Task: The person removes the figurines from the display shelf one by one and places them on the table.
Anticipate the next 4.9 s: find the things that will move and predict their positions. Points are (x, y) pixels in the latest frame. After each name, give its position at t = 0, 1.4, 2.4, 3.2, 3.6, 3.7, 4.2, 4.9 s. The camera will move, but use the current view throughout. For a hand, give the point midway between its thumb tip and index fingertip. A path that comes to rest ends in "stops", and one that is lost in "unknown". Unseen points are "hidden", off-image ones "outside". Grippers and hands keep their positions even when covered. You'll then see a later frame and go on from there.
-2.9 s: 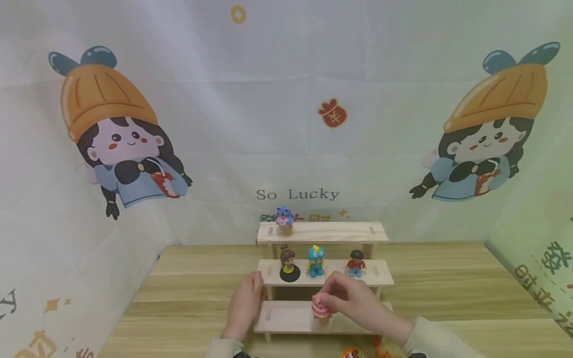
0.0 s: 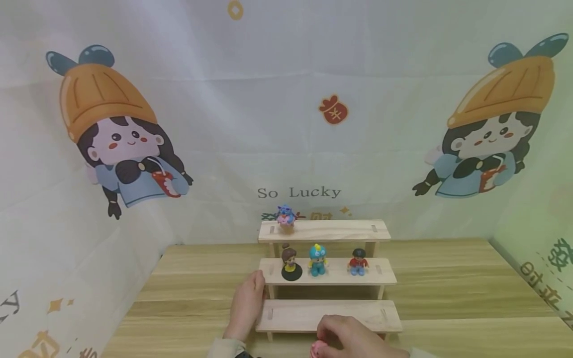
right hand: (307, 331) (293, 263) (291, 212) (278, 204) (278, 206) stops

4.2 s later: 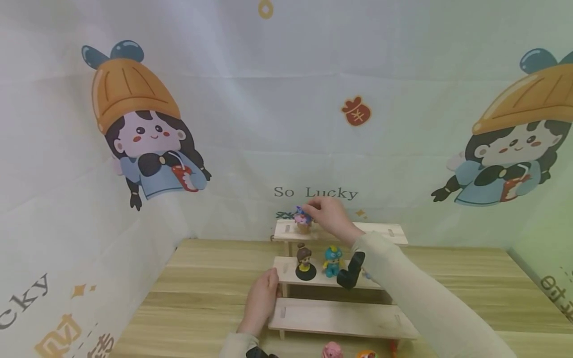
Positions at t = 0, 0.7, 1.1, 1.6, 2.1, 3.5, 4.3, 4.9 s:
blue and pink ice cream figurine: (303, 219) (304, 223) (305, 233) (304, 247) (301, 276) (297, 347) (297, 350) (297, 352)
right hand: (295, 206) (296, 209) (297, 218) (296, 232) (291, 258) (286, 324) (289, 330) (289, 332)

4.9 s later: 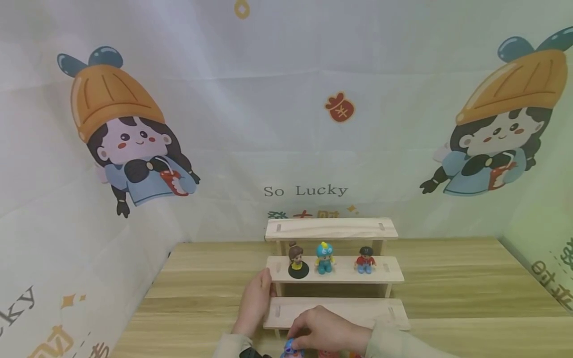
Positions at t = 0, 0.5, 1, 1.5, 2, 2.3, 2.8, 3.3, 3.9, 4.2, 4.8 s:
right hand: (283, 332) (289, 322) (311, 303) (336, 291) (357, 273) (366, 264) (369, 246) (356, 238) (352, 243) (353, 242) (360, 247)

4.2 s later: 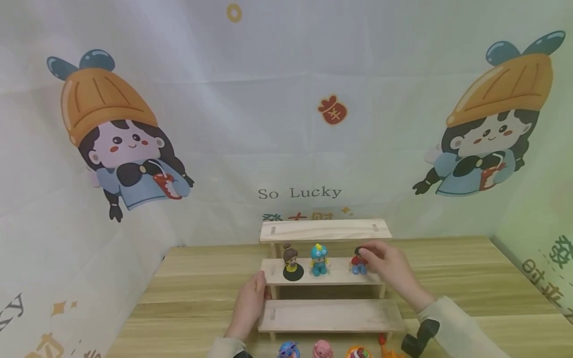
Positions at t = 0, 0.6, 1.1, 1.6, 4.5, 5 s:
red-shirted toy figure: (359, 262) (366, 267) (371, 277) (373, 302) hidden hidden
right hand: (347, 243) (355, 248) (360, 256) (362, 279) unknown

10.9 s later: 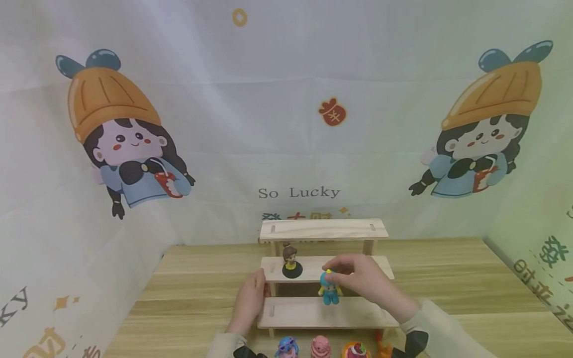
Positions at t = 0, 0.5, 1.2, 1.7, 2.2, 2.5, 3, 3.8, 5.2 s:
teal and yellow toy figure: (329, 287) (333, 316) (336, 354) hidden hidden hidden hidden hidden hidden
right hand: (314, 266) (319, 294) (321, 339) (322, 356) outside outside (324, 355) (322, 317) (295, 250)

